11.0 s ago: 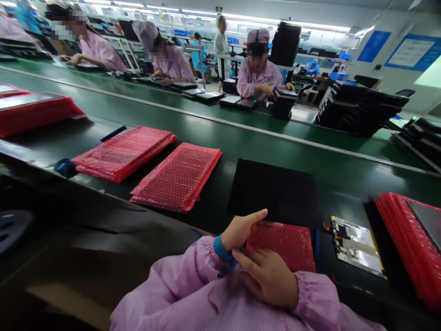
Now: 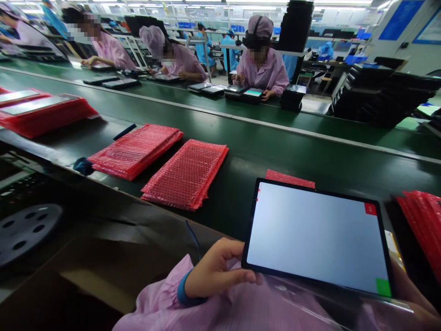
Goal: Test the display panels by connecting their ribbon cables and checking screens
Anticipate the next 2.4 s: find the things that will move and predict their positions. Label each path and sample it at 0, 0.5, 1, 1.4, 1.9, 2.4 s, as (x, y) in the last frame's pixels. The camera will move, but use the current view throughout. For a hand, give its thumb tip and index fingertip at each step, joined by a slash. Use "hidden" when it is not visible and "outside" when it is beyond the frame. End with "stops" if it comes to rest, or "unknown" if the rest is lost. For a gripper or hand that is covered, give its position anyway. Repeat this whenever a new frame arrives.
black-framed display panel with silver back: (317, 239) (312, 235) (300, 227) (291, 224) (285, 222) (283, 219)
left hand: (260, 281)/(261, 284) (257, 267)/(254, 273) (251, 254)/(251, 249) (248, 248)/(246, 232) (245, 244)/(241, 225) (246, 241)/(241, 231)

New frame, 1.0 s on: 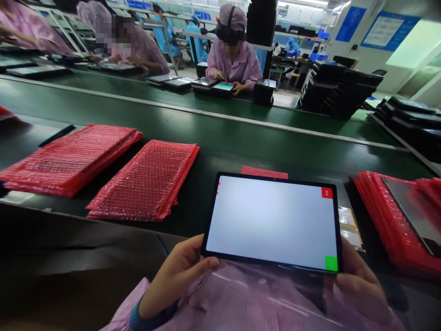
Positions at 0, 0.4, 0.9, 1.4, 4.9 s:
black-framed display panel with silver back: (272, 222) (263, 219) (258, 218) (255, 217) (260, 214)
clear protective film: hidden (259, 293) (257, 292) (256, 286) (262, 215)
left hand: (222, 259)/(224, 253) (220, 253)/(219, 236) (217, 249)/(214, 229) (218, 246)/(214, 235) (213, 217)/(210, 215)

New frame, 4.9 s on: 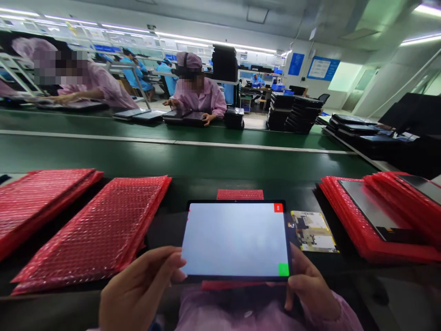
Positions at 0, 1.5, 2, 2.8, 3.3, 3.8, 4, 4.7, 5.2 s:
black-framed display panel with silver back: (236, 239) (243, 237) (240, 235) (233, 241) (231, 241) (231, 241) (233, 242) (228, 240) (226, 239)
right hand: (289, 287)/(281, 242) (300, 291)/(291, 246) (294, 284)/(287, 243) (289, 287)/(282, 242) (290, 286)/(282, 243) (289, 288)/(282, 244) (291, 290)/(282, 246) (264, 261)/(250, 259) (315, 223)/(303, 214)

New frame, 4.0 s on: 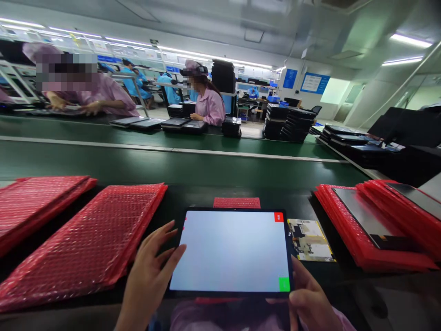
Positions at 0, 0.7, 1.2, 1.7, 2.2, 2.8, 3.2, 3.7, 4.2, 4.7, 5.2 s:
black-framed display panel with silver back: (231, 251) (224, 249) (223, 248) (237, 251) (243, 244) (237, 241) stops
orange ribbon cable: hidden (278, 232) (278, 232) (267, 230) (255, 229) (251, 227) (253, 227) (250, 224) (246, 225) (247, 225) (251, 223)
blue pen: hidden (276, 244) (276, 244) (276, 244) (276, 244) (276, 244) (276, 244) (308, 273) (266, 260) (261, 265) (293, 271)
left hand: (186, 244)/(180, 227) (195, 241)/(193, 232) (198, 240)/(193, 231) (200, 241)/(198, 229) (216, 268)/(221, 243) (234, 258)/(236, 235) (233, 256)/(233, 233) (225, 242)/(221, 229) (222, 242)/(219, 230) (224, 244)/(221, 230) (236, 291)/(217, 237)
right hand: (289, 301)/(280, 255) (261, 271)/(247, 269) (313, 232)/(301, 222) (288, 251)/(280, 240) (267, 273)/(250, 265) (239, 293)/(236, 273) (251, 264)/(254, 255) (295, 269)/(285, 266) (242, 254)/(250, 268) (241, 256)/(250, 272) (281, 260)/(275, 249)

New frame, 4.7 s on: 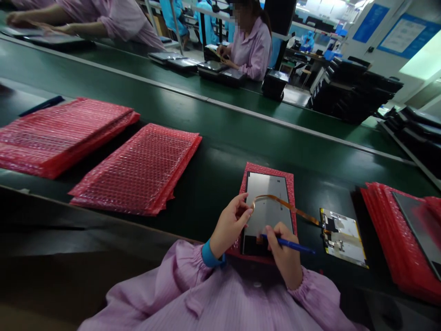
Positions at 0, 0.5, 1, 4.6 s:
blue pen: (288, 244) (321, 261) (304, 228) (304, 228)
left hand: (252, 210)/(249, 195) (258, 255)/(247, 202) (244, 240)/(244, 204) (206, 267)/(225, 249)
right hand: (268, 228)/(274, 244) (310, 245)/(306, 234) (302, 244)/(294, 228) unknown

